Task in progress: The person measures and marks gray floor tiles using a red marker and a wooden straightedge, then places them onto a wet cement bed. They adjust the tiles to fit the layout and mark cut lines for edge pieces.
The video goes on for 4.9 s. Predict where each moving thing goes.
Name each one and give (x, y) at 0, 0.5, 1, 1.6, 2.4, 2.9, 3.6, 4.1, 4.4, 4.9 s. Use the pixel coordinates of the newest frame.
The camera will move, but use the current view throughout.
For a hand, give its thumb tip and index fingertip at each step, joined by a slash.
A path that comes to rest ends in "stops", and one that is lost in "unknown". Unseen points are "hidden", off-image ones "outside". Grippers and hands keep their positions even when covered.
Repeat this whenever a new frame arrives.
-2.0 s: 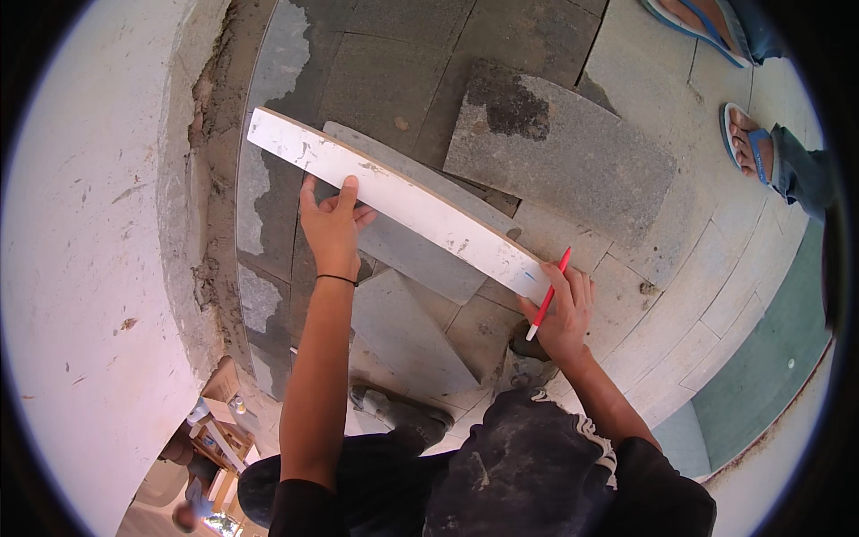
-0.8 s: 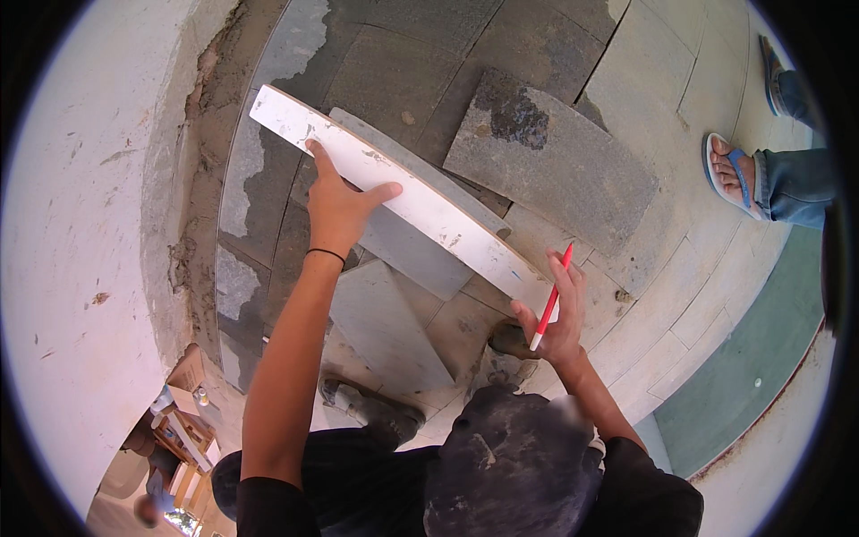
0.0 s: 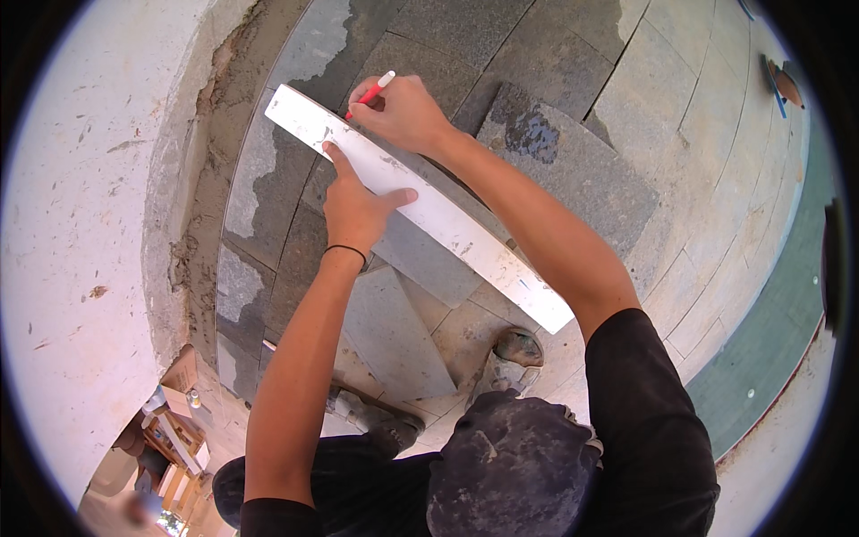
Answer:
red marker with white end: (370, 94) (422, 135) (581, 279) (529, 276) (666, 317) (547, 307) (503, 297) (519, 304) (511, 324) (503, 340)
white wooden straightedge: (417, 203) (426, 207) (431, 215) (427, 213) (687, 216) (683, 260) stops
light gray tile with wet streaks: (423, 228) (423, 228) (423, 228) (423, 228) (423, 228) (417, 213) (422, 212) (412, 226) (360, 286) (377, 323)
left hand: (412, 192)/(323, 152) (410, 194)/(323, 151) (405, 190)/(322, 150) (406, 181)/(324, 139) (307, 178)/(283, 173) (335, 145)/(314, 144) (336, 143)/(322, 160) (306, 171)/(308, 196) (239, 250)/(259, 244) (278, 269)/(292, 277)
right hand: (357, 109)/(359, 108) (405, 149)/(408, 147) (562, 280)/(561, 273) (504, 286)/(521, 272) (648, 295)/(667, 304) (520, 299)/(537, 293) (470, 291)/(493, 285) (496, 295)/(508, 292) (485, 317)/(494, 314) (484, 324)/(477, 334)

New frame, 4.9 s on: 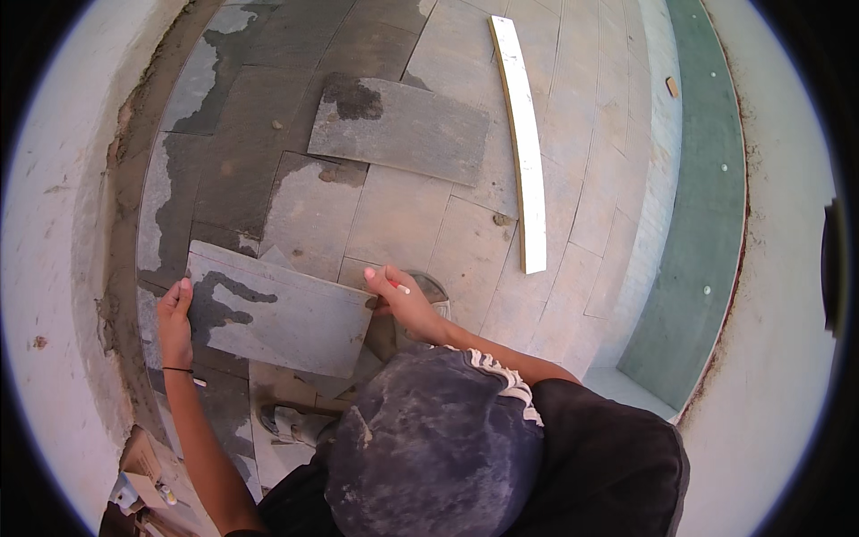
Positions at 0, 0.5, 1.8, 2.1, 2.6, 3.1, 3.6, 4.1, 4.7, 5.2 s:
red marker with white end: (396, 283) (381, 295) (287, 201) (298, 193) (286, 210) (323, 118) (384, 95) (430, 81) (420, 89) (420, 104)
light gray tile with wet streaks: (279, 309) (284, 315) (304, 317) (311, 307) (295, 313) stops
dark gray tile with wet patch: (400, 128) (400, 128) (400, 128) (400, 128) (400, 128) (400, 128) (400, 128) (400, 128) (377, 132) (382, 140)
left hand: (184, 280)/(199, 290) (206, 278)/(211, 293) (272, 219)/(256, 229) (234, 252)/(233, 260) (174, 451)/(176, 456) (185, 430)/(192, 443) (231, 499)/(243, 503) (164, 422)/(173, 439) (311, 169)/(296, 166) (339, 163)/(313, 179)
right hand: (370, 270)/(371, 289) (357, 314)/(374, 298) (265, 214)/(282, 205) (284, 208)/(299, 199) (278, 230)/(291, 215) (305, 139)/(315, 126) (380, 55)/(390, 41) (399, 98)/(413, 69) (396, 123)/(403, 83) (399, 130)/(403, 101)

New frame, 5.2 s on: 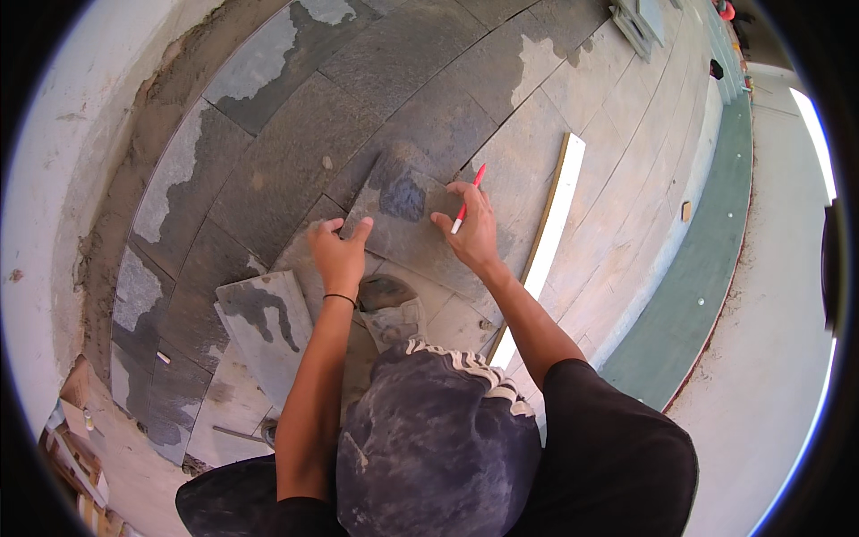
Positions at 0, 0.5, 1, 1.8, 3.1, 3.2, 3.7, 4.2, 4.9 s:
red marker with white end: (467, 200) (502, 219) (516, 243) (526, 103) (369, 29) (361, 6) (295, 26) (200, 58) (203, 60)
dark gray tile with wet patch: (419, 222) (420, 231) (425, 236) (444, 243) (198, 224) (196, 215) (136, 230) (141, 168) (154, 153)
left hand: (368, 220)/(337, 220) (359, 238)/(336, 226) (367, 237)/(342, 237) (421, 213)/(407, 191) (193, 216)/(204, 211) (211, 207)/(223, 201) (159, 219)/(170, 216) (121, 221)/(126, 223) (119, 215)/(124, 217)
right hand: (437, 216)/(453, 190) (472, 222)/(492, 210) (476, 255)/(506, 236) (479, 159)/(510, 111) (333, 49)/(338, 58) (331, 26)/(339, 35) (266, 45)/(279, 44) (185, 75)/(195, 73) (187, 75)/(194, 72)

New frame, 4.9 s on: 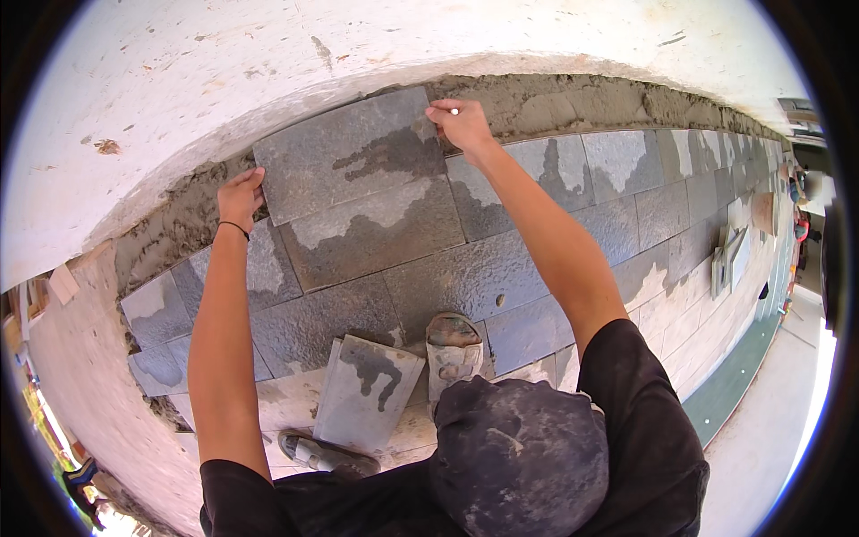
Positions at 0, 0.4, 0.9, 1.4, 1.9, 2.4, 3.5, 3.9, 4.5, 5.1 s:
red marker with white end: (447, 110) (443, 110) (440, 110) (453, 115) (459, 117) (459, 116) (455, 118) (451, 119) (514, 125) (491, 149)
dark gray tile with wet patch: (349, 154) (347, 151) (342, 152) (349, 152) (355, 151) (351, 151) (350, 152) (347, 153) (339, 163) (311, 173)
left hand: (261, 168)/(260, 169) (259, 167)/(257, 167) (256, 166)/(259, 168) (268, 156)/(266, 163) (270, 147)/(274, 156) (270, 148)/(270, 155) (263, 150)/(268, 163) (258, 151)/(267, 167) (250, 156)/(248, 166) (237, 161)/(236, 170)
right hand: (427, 112)/(429, 110) (427, 112)/(425, 105) (423, 114)/(421, 103) (431, 115)/(429, 107) (438, 115)/(436, 108) (433, 115)/(433, 105) (432, 118)/(430, 108) (428, 118)/(426, 109) (505, 113)/(484, 111) (475, 148)/(470, 149)

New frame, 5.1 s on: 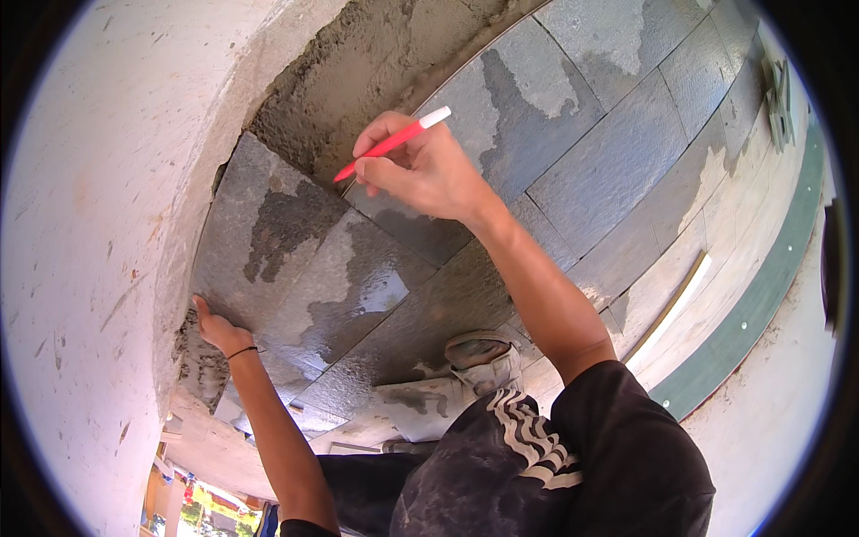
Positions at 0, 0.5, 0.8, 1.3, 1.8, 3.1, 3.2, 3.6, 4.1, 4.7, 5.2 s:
red marker with white end: (392, 142) (392, 142) (391, 144) (380, 157) (370, 161) (563, 427) (564, 457) (604, 526) outside outside hidden
dark gray tile with wet patch: (263, 235) (265, 235) (263, 232) (262, 232) (260, 234) (335, 427) (345, 470) (416, 443) (435, 432) (399, 427) (395, 431)
left hand: (196, 296)/(204, 289) (194, 295)/(204, 288) (195, 294)/(202, 288) (195, 294)/(201, 287) (194, 293)/(204, 285) (216, 452)/(195, 410) (237, 489)/(214, 448) (295, 469)/(277, 422) (325, 457)/(335, 427) (331, 439)/(325, 410) (349, 439)/(332, 412)
right hand: (364, 166)/(363, 164) (364, 165)/(364, 161) (366, 169)/(366, 166) (364, 179)/(365, 174) (355, 179)/(356, 175) (541, 433)/(528, 421) (546, 462)/(534, 445) (605, 531)/(599, 516) outside outside outside

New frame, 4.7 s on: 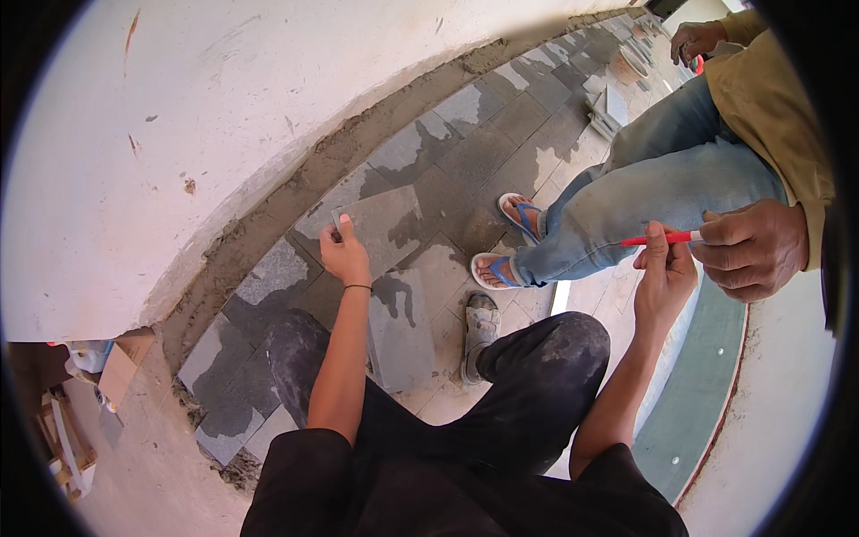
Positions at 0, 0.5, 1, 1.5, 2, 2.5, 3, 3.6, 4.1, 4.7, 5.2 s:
dark gray tile with wet patch: (383, 231) (380, 234) (403, 231) (415, 191) (427, 187) (490, 122) hidden hidden hidden hidden hidden
left hand: (345, 216)/(338, 228) (355, 216)/(343, 225) (402, 194)/(378, 201) (327, 222)/(322, 227) (284, 347)/(271, 340) (287, 326)/(275, 312) (285, 338)/(265, 317) (307, 321)/(297, 304) (370, 386)/(381, 395) (367, 384)/(384, 401) (369, 388)/(383, 395)
right hand: (657, 226)/(647, 233) (666, 232)/(672, 219) (420, 252)/(440, 236) (439, 186)/(448, 179) (457, 173)/(461, 158) (565, 147)/(573, 124) (594, 298)/(601, 284) (552, 346)/(561, 312) (388, 286)/(395, 268) (371, 299)/(384, 279) (388, 297)/(395, 274)

